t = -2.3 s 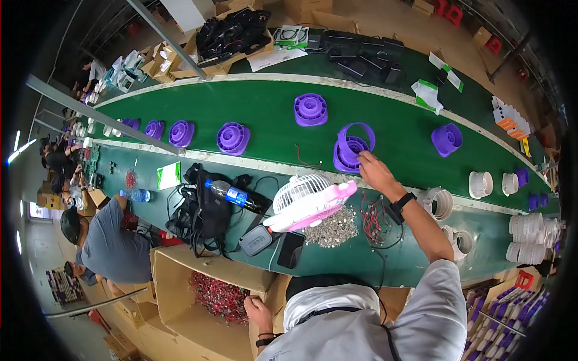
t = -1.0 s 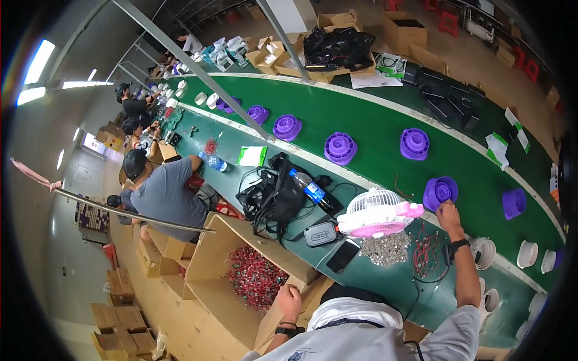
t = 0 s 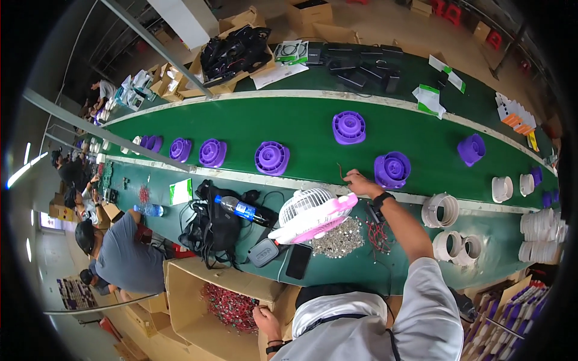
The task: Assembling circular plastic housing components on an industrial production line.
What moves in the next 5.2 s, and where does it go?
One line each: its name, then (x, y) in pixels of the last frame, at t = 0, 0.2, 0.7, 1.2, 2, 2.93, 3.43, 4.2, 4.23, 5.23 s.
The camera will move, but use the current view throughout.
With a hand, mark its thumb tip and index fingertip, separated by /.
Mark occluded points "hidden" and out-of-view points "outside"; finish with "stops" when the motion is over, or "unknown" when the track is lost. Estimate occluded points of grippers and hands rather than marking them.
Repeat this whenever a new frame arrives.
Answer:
white plastic ring: (443, 210) (443, 210) (443, 210) (443, 210) (443, 210) (442, 217) (442, 210) (420, 136) (419, 134) (419, 146)
red wire lead: (341, 173) (341, 173) (341, 173) (355, 172) (375, 169) (409, 234) (409, 234) hidden hidden hidden
right hand: (348, 185)/(344, 181) (346, 186)/(341, 183) (349, 189)/(347, 187) (358, 188)/(355, 184) (375, 181)/(379, 172) (427, 223)/(441, 211) (433, 218)/(435, 210) (414, 150)/(414, 146) (414, 148)/(413, 144) (427, 173)/(431, 165)

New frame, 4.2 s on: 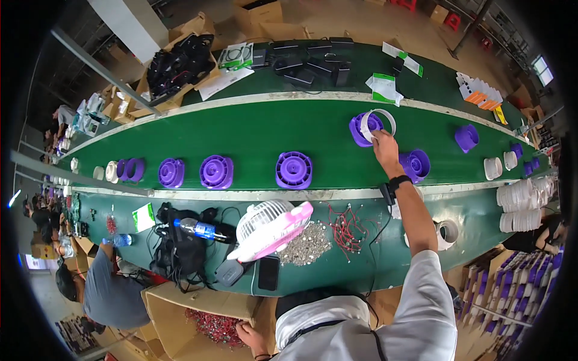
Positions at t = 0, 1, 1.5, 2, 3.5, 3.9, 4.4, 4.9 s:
white plastic ring: (377, 125) (379, 137) (382, 137) (395, 125) (402, 125) (399, 125) (406, 149) (406, 149)
white plastic ring: hidden (402, 203) (402, 203) (402, 203) (402, 203) (402, 203) (391, 204) (390, 184)
left hand: (244, 325)/(246, 324) (239, 327)/(241, 325) (238, 328)/(233, 325) (236, 332)/(232, 330) (234, 337)/(229, 335) (231, 333)/(225, 331) (228, 321)/(231, 319) (226, 316)/(230, 315)
right hand: (374, 140)/(373, 136) (391, 164)/(395, 155) (379, 153)/(376, 149) (397, 136)/(397, 134) (413, 136)/(412, 134) (414, 143)/(418, 135) (382, 215)/(385, 210) (382, 201)/(383, 194)

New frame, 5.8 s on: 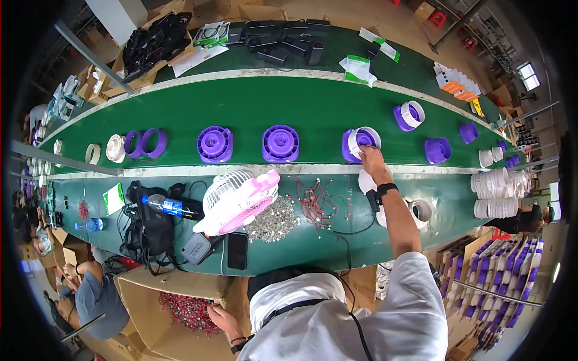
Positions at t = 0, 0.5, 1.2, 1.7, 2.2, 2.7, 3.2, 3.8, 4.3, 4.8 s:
white plastic ring: (365, 143) (368, 143) (373, 144) (377, 144) (376, 140) (373, 141) (359, 139) stops
white plastic ring: (368, 180) (368, 180) (368, 180) (368, 180) (368, 180) (368, 180) (362, 179) (338, 144) (319, 138) (299, 136)
left hand: (215, 307)/(217, 307) (212, 307)/(215, 306) (209, 307)/(212, 306) (208, 308)/(211, 308) (204, 308)/(207, 307) (201, 309)/(204, 308) (196, 308)/(199, 307) (192, 305)/(196, 305) stops
right hand: (360, 154)/(360, 150) (364, 155)/(364, 149) (369, 151)/(369, 148) (372, 146)/(374, 144) (377, 147)/(379, 145) (381, 148)/(384, 146) (353, 186)/(360, 181) (341, 161)/(343, 155) (333, 155)/(334, 149) (347, 161)/(353, 152)

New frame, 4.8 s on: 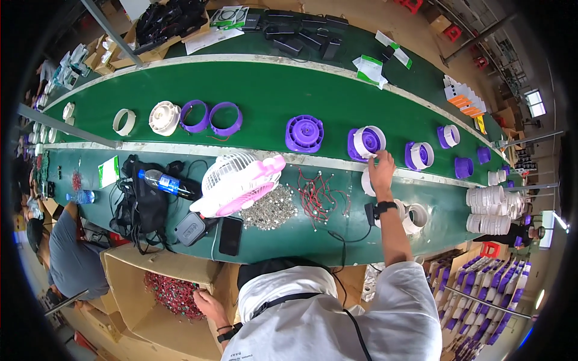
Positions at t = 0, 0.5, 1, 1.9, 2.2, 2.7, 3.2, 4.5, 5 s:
white plastic ring: (372, 181) (369, 174) (325, 132) (335, 134) (343, 136) (423, 148) stops
purple plastic ring: (226, 118) (226, 118) (226, 118) (226, 118) (226, 118) (226, 118) (226, 118) (361, 186) (358, 178)
right hand: (369, 160)/(375, 153) (362, 188)/(365, 185) (326, 146)/(325, 142) (335, 147)/(334, 142) (337, 150)/(338, 140) (344, 199)/(352, 191) (330, 183)/(333, 174) (352, 195)/(352, 192) (297, 150)/(296, 141)

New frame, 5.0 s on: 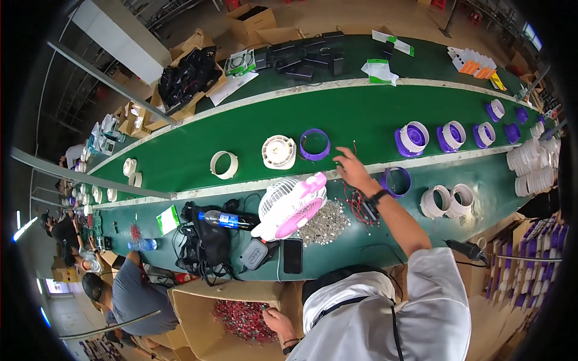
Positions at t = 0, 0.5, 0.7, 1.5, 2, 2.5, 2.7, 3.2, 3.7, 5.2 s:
purple plastic ring: (314, 144) (363, 142) (401, 168) (404, 176) stops
white plastic ring: (224, 164) (224, 164) (224, 164) (224, 164) (224, 164) (224, 164) (224, 164) (224, 164) (284, 148) (369, 133)
red wire lead: (355, 149) (355, 149) (355, 149) (373, 136) (348, 132) (392, 201) (394, 208) hidden hidden hidden
red and black wire lead: hidden (325, 141) (325, 141) (325, 141) (348, 133) (395, 205) (399, 215) hidden hidden hidden
right hand: (340, 168)/(337, 161) (363, 170)/(364, 162) (393, 192)/(394, 185) (361, 155)/(369, 145) (342, 153)/(343, 148) (379, 204)/(383, 194) (382, 201)/(384, 194) (330, 161)/(326, 155) (296, 163)/(291, 160) (365, 146)/(365, 145)

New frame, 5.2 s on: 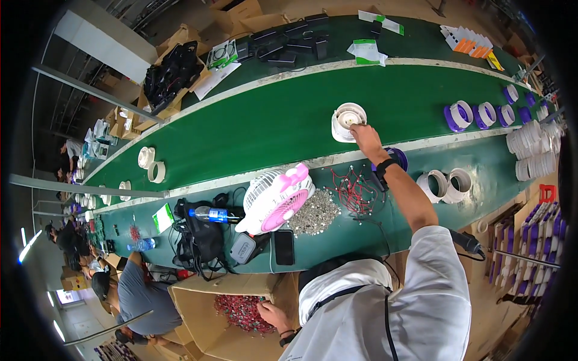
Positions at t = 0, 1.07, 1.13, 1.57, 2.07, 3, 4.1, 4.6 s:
white plastic ring: (350, 118) (373, 113) (369, 115) (384, 112) (370, 113) (393, 111) (420, 109) (420, 109)
left hand: (264, 304)/(267, 303) (289, 202)/(297, 191) (312, 213)/(318, 190) (305, 240)/(298, 207) (261, 302)/(260, 301) (262, 297)/(261, 297) (260, 299)/(263, 298) (261, 286)/(260, 286)
right hand: (351, 132)/(352, 131) (359, 121)/(357, 120) (357, 121)/(356, 122) (369, 121)/(368, 119) (365, 160)/(369, 144) (396, 126)/(395, 126) (392, 136)/(397, 124) (399, 209)/(405, 212)

